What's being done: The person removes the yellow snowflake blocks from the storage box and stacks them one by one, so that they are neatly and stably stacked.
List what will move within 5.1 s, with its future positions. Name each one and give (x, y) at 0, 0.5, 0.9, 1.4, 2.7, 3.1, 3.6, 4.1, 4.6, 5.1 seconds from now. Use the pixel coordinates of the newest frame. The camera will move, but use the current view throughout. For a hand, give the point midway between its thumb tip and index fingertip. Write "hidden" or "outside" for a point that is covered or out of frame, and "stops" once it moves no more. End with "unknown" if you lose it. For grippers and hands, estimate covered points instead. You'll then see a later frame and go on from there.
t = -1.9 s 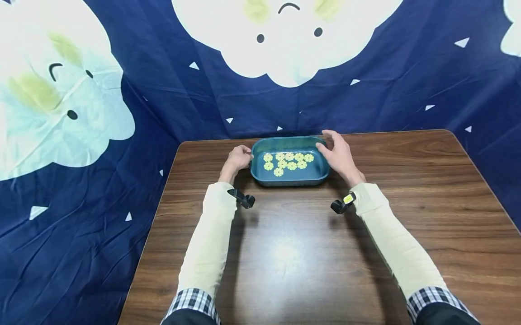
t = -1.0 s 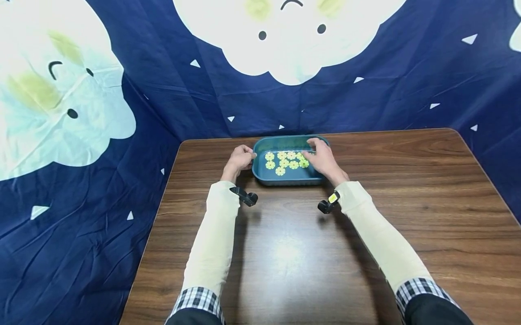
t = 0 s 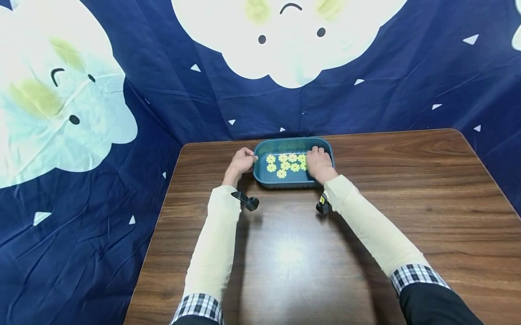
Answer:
yellow snowflake block: (308, 161) (307, 162) (307, 163) (306, 164) (305, 149) (318, 140) (334, 139) (345, 146) (349, 152) (351, 157)
right hand: (304, 158) (304, 158) (303, 160) (302, 161) (303, 146) (316, 138) (332, 136) (343, 144) (347, 150) (350, 155)

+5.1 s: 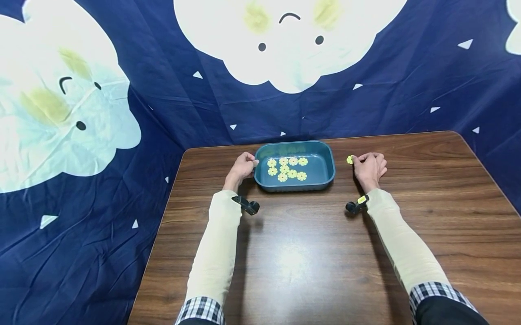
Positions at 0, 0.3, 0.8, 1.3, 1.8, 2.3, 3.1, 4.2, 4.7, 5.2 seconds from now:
right hand: (350, 159) (351, 160) (349, 148) (334, 137) (319, 138) (303, 147) (294, 162) (296, 177) (295, 171) (293, 165)

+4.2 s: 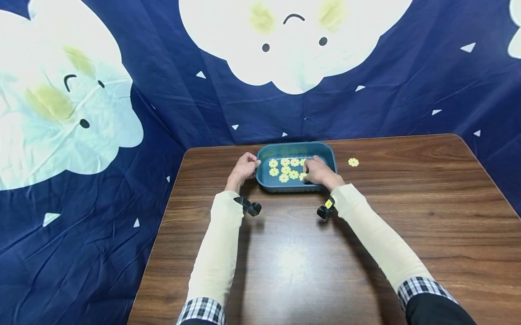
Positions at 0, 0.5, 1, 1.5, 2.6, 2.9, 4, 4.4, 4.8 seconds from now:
yellow snowflake block: (303, 177) (301, 175) (300, 168) (303, 159) (332, 144) (338, 147) (354, 156) stops
right hand: (298, 177) (297, 172) (295, 165) (300, 156) (330, 142) (337, 145) (353, 153) stops

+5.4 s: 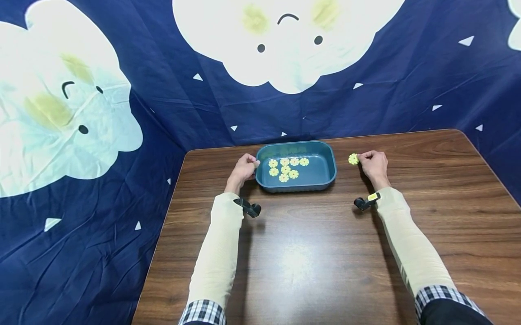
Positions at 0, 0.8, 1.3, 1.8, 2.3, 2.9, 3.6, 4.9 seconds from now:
right hand: (355, 156) (356, 155) (351, 147) (339, 142) (327, 143) (312, 147) (298, 154) (297, 160)

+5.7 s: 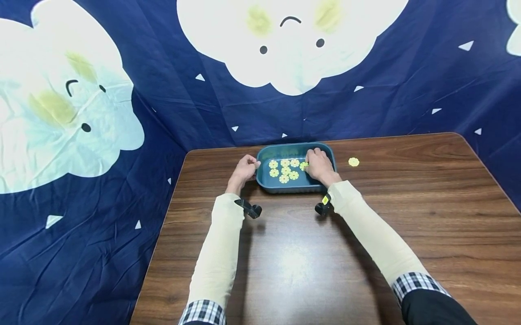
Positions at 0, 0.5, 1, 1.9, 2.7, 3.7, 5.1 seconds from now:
yellow snowflake block: (304, 166) (302, 167) (301, 164) (309, 156) (323, 153) (342, 152) (354, 160)
right hand: (300, 165) (298, 164) (298, 161) (308, 155) (322, 150) (342, 151) (355, 158)

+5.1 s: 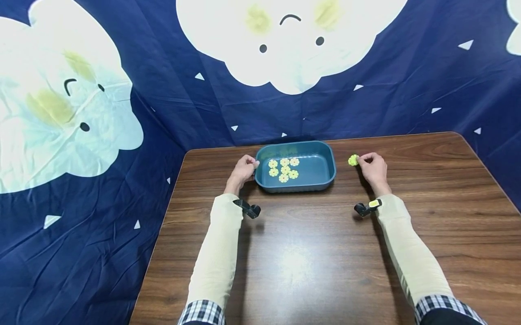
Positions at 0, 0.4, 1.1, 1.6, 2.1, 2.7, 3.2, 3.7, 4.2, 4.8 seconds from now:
right hand: (355, 158) (355, 159) (353, 154) (341, 149) (325, 150) (309, 154) (299, 159) (291, 164) (288, 168) (287, 174)

